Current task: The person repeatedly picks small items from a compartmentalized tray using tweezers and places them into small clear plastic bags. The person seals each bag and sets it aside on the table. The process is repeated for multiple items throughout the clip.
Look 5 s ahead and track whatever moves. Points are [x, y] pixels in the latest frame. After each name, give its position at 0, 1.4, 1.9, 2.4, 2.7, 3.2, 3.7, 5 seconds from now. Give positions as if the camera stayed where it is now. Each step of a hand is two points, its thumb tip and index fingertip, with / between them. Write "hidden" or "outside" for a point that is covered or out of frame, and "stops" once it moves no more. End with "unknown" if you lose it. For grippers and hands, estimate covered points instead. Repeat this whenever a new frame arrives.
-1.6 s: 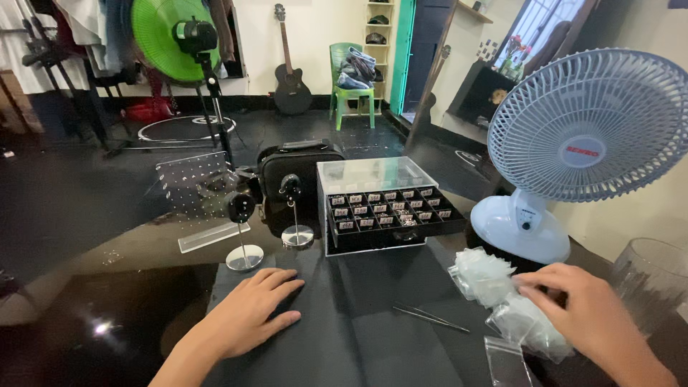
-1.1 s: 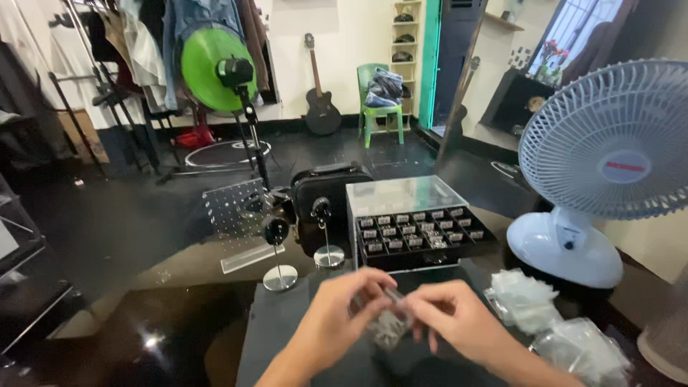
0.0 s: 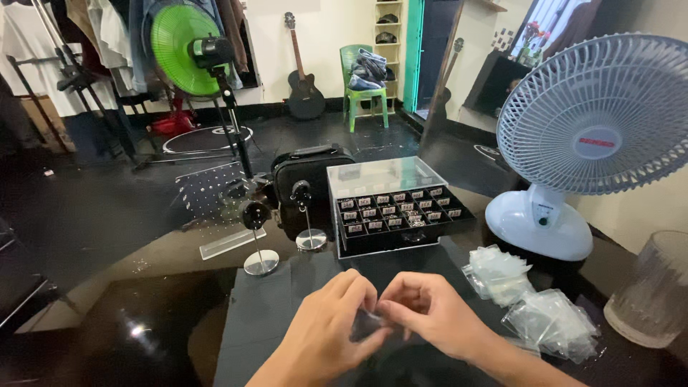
metal tweezers: hidden [446, 195] [447, 215] [449, 212] [446, 210] [390, 277] [402, 273] hidden
small clear zip bag: [368, 324] [327, 295] [331, 298] [333, 299] [338, 297] [341, 299] [333, 296] [377, 321]
left hand: [387, 332]/[366, 311] [343, 305]/[341, 275] [344, 310]/[345, 281] [346, 309]/[346, 279] [353, 312]/[348, 280] [361, 312]/[353, 282] [353, 307]/[344, 278] [366, 312]/[363, 317]
right hand: [377, 308]/[381, 312] [464, 205]/[456, 201] [457, 219]/[452, 221] [461, 217]/[455, 219] [464, 210]/[458, 215] [401, 276]/[397, 279] [415, 267]/[412, 274] [378, 304]/[380, 306]

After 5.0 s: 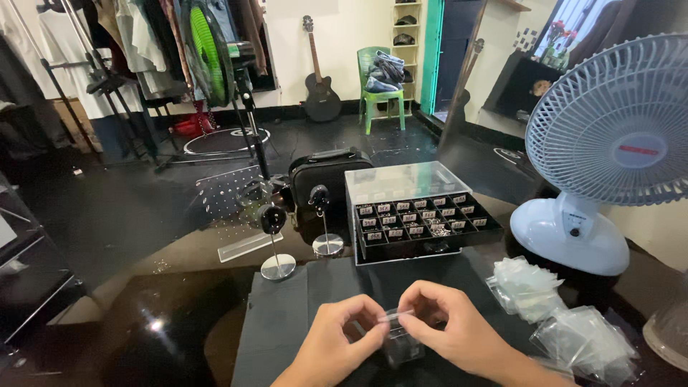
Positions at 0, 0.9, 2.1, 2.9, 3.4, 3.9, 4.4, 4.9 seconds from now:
small clear zip bag: [400, 338] [398, 337] [394, 339] [259, 300] [257, 311] stops
small clear zip bag: hidden hidden hidden hidden hidden hidden [525, 283] [393, 348]
left hand: [388, 326]/[384, 331] [390, 330]/[392, 332] [394, 325]/[393, 334] [260, 288]/[267, 290] [271, 291]/[273, 287] [285, 291]/[284, 298] [288, 253]/[296, 272] [394, 335]/[403, 327]
right hand: [400, 318]/[402, 320] [399, 326]/[404, 330] [402, 325]/[401, 331] [428, 336]/[440, 339] [543, 302]/[547, 281] [539, 279]/[548, 283] [533, 275]/[523, 283] [407, 330]/[403, 343]

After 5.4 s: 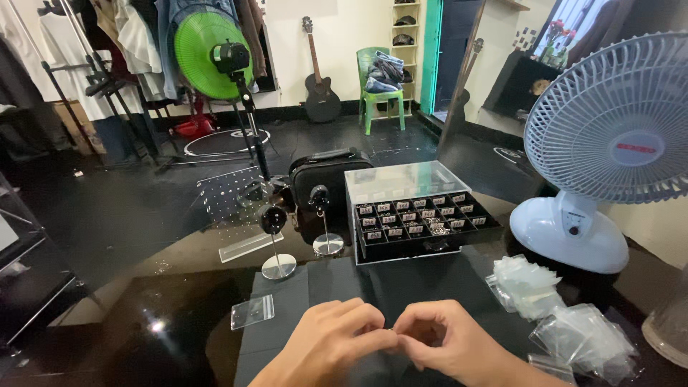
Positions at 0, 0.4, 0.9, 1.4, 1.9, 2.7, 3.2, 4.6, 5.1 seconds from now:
metal tweezers: hidden hidden hidden hidden [416, 327] [473, 208] [478, 221] [403, 289] [412, 282]
small clear zip bag: [391, 349] [395, 356] [385, 360] [378, 330] [364, 327] [367, 329] [371, 333] [364, 317] [362, 312]
left hand: [377, 335]/[394, 345] [384, 340]/[394, 340] [387, 346]/[393, 347] [391, 338]/[392, 305] [379, 337]/[374, 305] [386, 340]/[377, 308] [387, 345]/[379, 312] [386, 330]/[368, 301] [383, 326]/[361, 300]
right hand: [398, 342]/[397, 346] [395, 326]/[401, 335] [400, 336]/[400, 345] [396, 326]/[399, 334] [432, 325]/[426, 314] [490, 219]/[489, 224] [483, 230]/[480, 229] [426, 283]/[426, 286] [435, 281]/[431, 281]

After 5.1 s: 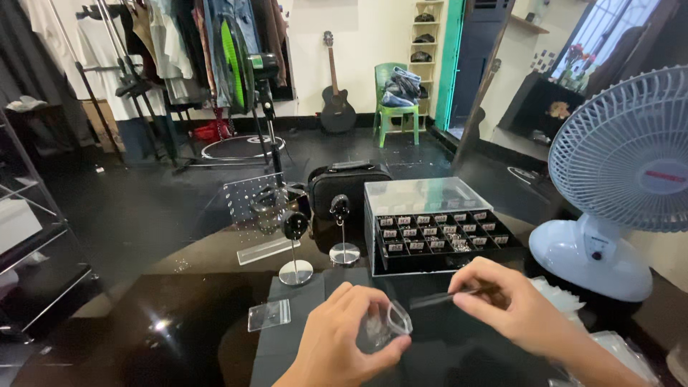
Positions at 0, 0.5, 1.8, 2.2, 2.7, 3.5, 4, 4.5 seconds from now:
metal tweezers: [441, 297] [438, 344] hidden [473, 339] stops
small clear zip bag: [385, 324] [376, 318] [428, 351] [430, 345] [425, 344] [280, 307] stops
left hand: [406, 340]/[385, 312] [380, 303]/[377, 313] [412, 354]/[406, 361] [411, 338]/[415, 342] [404, 327]/[404, 329] [283, 298]/[286, 295] [305, 366]/[309, 323] [320, 366]/[327, 336]
right hand: [457, 298]/[453, 298] [441, 341]/[443, 338] [424, 351]/[427, 355] [429, 336]/[436, 344] [425, 338]/[432, 349] [460, 339]/[471, 344] [573, 317]/[578, 308] [561, 296]/[562, 300]

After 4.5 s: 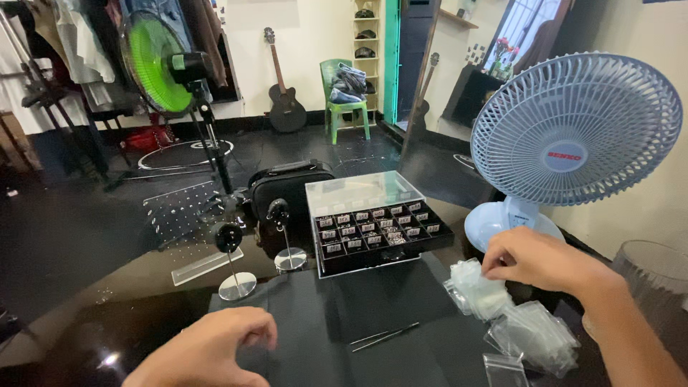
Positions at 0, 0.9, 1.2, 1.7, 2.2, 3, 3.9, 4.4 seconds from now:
small clear zip bag: hidden [351, 372] [347, 376] [352, 373] [350, 369] outside [340, 351] [316, 337]
left hand: [259, 386]/[266, 353] [340, 344]/[355, 344] [346, 346]/[351, 345] [324, 348]/[355, 355] [323, 360]/[347, 348] [337, 372]/[347, 375] [358, 360]/[354, 326] [335, 350]/[328, 316]
right hand: [489, 276]/[491, 280] [361, 334]/[355, 343] [356, 345]/[350, 351] [354, 352]/[358, 359] [352, 345]/[358, 348] [352, 371]/[359, 382] [359, 341]/[367, 348] [388, 342]/[387, 342]

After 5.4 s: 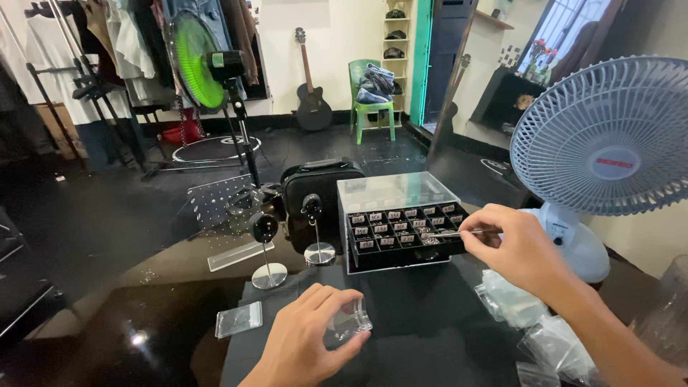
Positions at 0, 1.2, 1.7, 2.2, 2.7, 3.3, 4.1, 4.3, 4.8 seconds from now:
metal tweezers: [456, 233] [405, 314] [395, 350] [401, 351] stops
small clear zip bag: [347, 324] [337, 314] [347, 324] [390, 349] [387, 361] [391, 359] [386, 351] [382, 344] [240, 310]
left hand: [365, 333]/[360, 301] [347, 302]/[337, 305] [358, 306]/[336, 320] [380, 334]/[385, 346] [384, 345]/[387, 359] [383, 339]/[379, 349] [383, 329]/[383, 331] [373, 321]/[373, 329] [253, 291]/[263, 293]
right hand: [465, 237]/[461, 241] [420, 311]/[420, 314] [406, 348]/[410, 347] [400, 327]/[406, 337] [396, 342]/[399, 349] [397, 334]/[402, 342] [397, 330]/[401, 339] [396, 332]/[394, 336] [424, 313]/[433, 325]

